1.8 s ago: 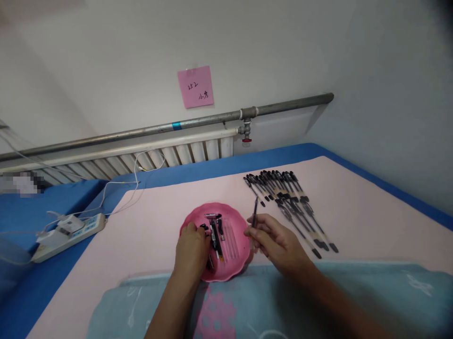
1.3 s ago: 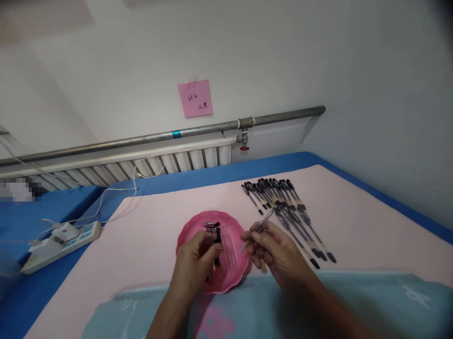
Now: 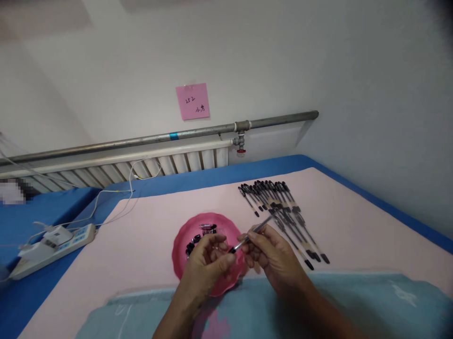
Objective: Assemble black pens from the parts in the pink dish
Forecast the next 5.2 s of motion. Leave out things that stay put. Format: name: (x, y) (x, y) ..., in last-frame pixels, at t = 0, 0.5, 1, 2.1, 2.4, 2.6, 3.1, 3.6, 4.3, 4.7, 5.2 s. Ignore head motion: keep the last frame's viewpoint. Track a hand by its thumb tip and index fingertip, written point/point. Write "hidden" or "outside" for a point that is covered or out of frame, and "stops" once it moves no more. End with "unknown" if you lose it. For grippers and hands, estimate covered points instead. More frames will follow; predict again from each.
black pen end plug: (232, 251) (224, 252) (223, 256) (250, 265) (250, 265) (250, 265) (249, 266) (249, 268) stops
left hand: (235, 252)/(228, 244) (216, 239)/(227, 250) (222, 246)/(225, 265) (194, 242)/(200, 243) (179, 236)/(183, 234) (181, 237)/(186, 237) (194, 249)/(198, 251) (194, 254)/(197, 258) (193, 259)/(199, 259) (194, 265)/(201, 259) (195, 260)/(200, 259)
right hand: (247, 230)/(249, 237) (244, 237)/(243, 237) (242, 240)/(240, 239) (250, 229)/(252, 240) (249, 230)/(252, 241) (249, 230)/(251, 241) (248, 231)/(251, 241) (247, 231)/(249, 241) (247, 233)/(249, 242) stops

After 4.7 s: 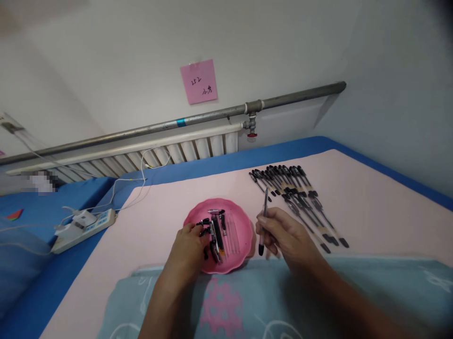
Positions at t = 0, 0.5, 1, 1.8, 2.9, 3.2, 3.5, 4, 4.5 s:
clear pen with black refill: (264, 221) (262, 221) (234, 251) (245, 254) (256, 237) (255, 237) stops
black pen end plug: (260, 250) (260, 251) (262, 289) hidden (269, 266) stops
black pen grip sleeve: hidden (209, 237) (209, 223) (229, 233) (245, 212) (243, 214) stops
left hand: (206, 246)/(213, 241) (207, 242)/(212, 241) (208, 222)/(207, 215) (230, 231)/(229, 232) (205, 223)/(208, 224) (202, 221)/(206, 223) (202, 220)/(205, 221) (203, 225)/(206, 227) (203, 225)/(205, 223)
right hand: (259, 215)/(260, 224) (257, 218)/(259, 226) (233, 258)/(233, 264) (239, 251)/(236, 261) (248, 229)/(246, 237) (247, 231)/(245, 237) stops

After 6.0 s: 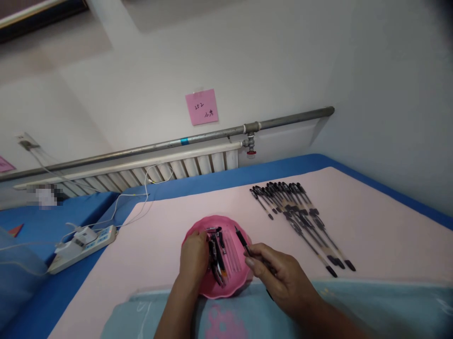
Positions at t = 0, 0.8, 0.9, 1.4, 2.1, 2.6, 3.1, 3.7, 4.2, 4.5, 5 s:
clear pen with black refill: (254, 263) (248, 265) (247, 266) (248, 267) (246, 268) (248, 268) (248, 268) (246, 273) (258, 253) stops
black pen grip sleeve: (241, 238) (233, 254) (232, 256) (232, 255) (230, 254) (230, 255) (231, 254) (228, 260) (242, 239) stops
silver pen tip cone: hidden (219, 245) (219, 246) (223, 248) (222, 247) (223, 248) (223, 249) (221, 254) (233, 231) stops
left hand: (205, 239)/(209, 239) (215, 244)/(215, 239) (215, 246)/(216, 241) (223, 246)/(219, 238) (222, 236)/(219, 252) (227, 244)/(224, 244) (224, 240)/(219, 253) (225, 246)/(221, 257) (204, 240)/(204, 241) (207, 258)/(214, 257) (214, 273)/(217, 272)
right hand: (249, 257)/(244, 262) (246, 267)/(237, 266) (246, 267)/(238, 269) (246, 267)/(238, 266) (242, 265)/(237, 274) (244, 267)/(238, 269) (244, 267)/(238, 268) (243, 271)/(239, 278) (254, 253)/(247, 252) (255, 248)/(251, 259) (254, 249)/(248, 257)

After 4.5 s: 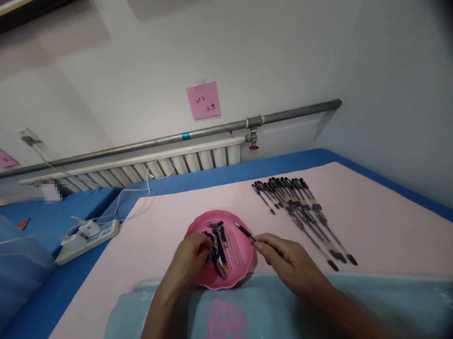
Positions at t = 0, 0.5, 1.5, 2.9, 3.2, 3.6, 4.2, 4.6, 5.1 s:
clear pen with black refill: (262, 246) (261, 244) (250, 267) (320, 251) hidden hidden hidden hidden hidden
clear and black pen cap: hidden (215, 261) (229, 259) hidden hidden hidden hidden hidden hidden
clear pen barrel: hidden hidden hidden hidden hidden hidden (227, 248) (226, 236) (229, 221)
left hand: (209, 250)/(216, 250) (216, 265)/(219, 264) (230, 265)/(234, 256) (181, 224)/(185, 222) (189, 226)/(194, 225) (200, 233)/(206, 233) (217, 247)/(215, 244) (219, 242)/(213, 243) (211, 234)/(214, 244)
right hand: (258, 240)/(253, 251) (257, 241)/(250, 249) (253, 270)/(249, 276) (323, 236)/(312, 231) (234, 221)/(227, 227) (233, 230)/(230, 236) (234, 240)/(227, 240) (236, 238)/(229, 240) (232, 223)/(224, 224)

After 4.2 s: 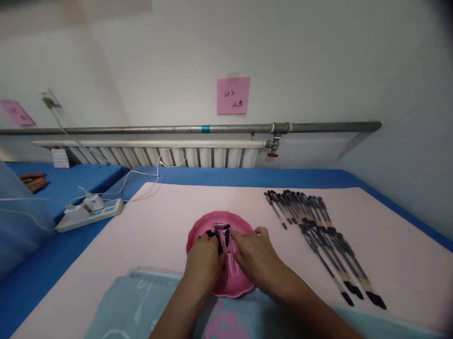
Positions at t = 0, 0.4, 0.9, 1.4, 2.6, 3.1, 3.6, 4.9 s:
black ink refill: hidden (220, 239) (217, 234) (210, 236) (188, 214) (190, 216) (189, 216) (193, 219)
clear pen barrel: (233, 254) (234, 242) (241, 226) (237, 230) (227, 247) (227, 248) (223, 243) (195, 222)
left hand: (222, 251)/(219, 247) (224, 245)/(217, 244) (218, 236)/(219, 247) (217, 232)/(213, 247) (190, 209)/(195, 212) (193, 210)/(198, 213) (191, 210)/(196, 214) (202, 223)/(198, 219)
right hand: (242, 247)/(234, 245) (244, 246)/(236, 247) (244, 229)/(235, 229) (240, 232)/(230, 230) (230, 246)/(226, 257) (232, 245)/(228, 254) (228, 246)/(223, 253) (240, 226)/(235, 229)

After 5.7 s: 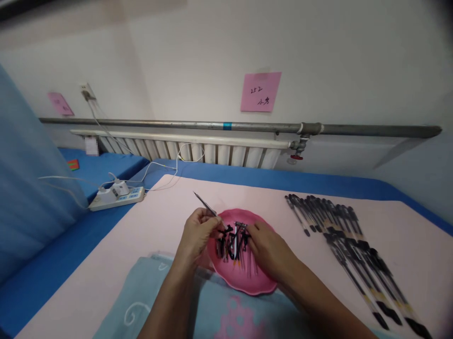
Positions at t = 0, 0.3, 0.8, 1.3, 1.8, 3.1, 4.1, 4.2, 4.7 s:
black ink refill: (212, 212) (212, 212) (214, 213) (216, 215) (219, 216) (221, 220) (208, 214) (208, 214) (212, 215)
clear pen barrel: (214, 215) (214, 215) (216, 215) (220, 217) (223, 218) (224, 222) (208, 217) (208, 218) (212, 219)
left hand: (222, 216)/(216, 218) (223, 217)/(216, 218) (225, 217)/(219, 217) (230, 215)/(222, 214) (234, 216)/(226, 216) (237, 220)/(230, 221) (216, 208)/(217, 213) (217, 208)/(218, 214) (220, 210)/(221, 217)
right hand: (251, 235)/(246, 238) (247, 239)/(244, 244) (246, 232)/(237, 236) (247, 223)/(247, 222) (249, 226)/(242, 223) (242, 236)/(242, 242) (255, 231)/(255, 240) (254, 233)/(255, 242) (241, 251)/(222, 245)

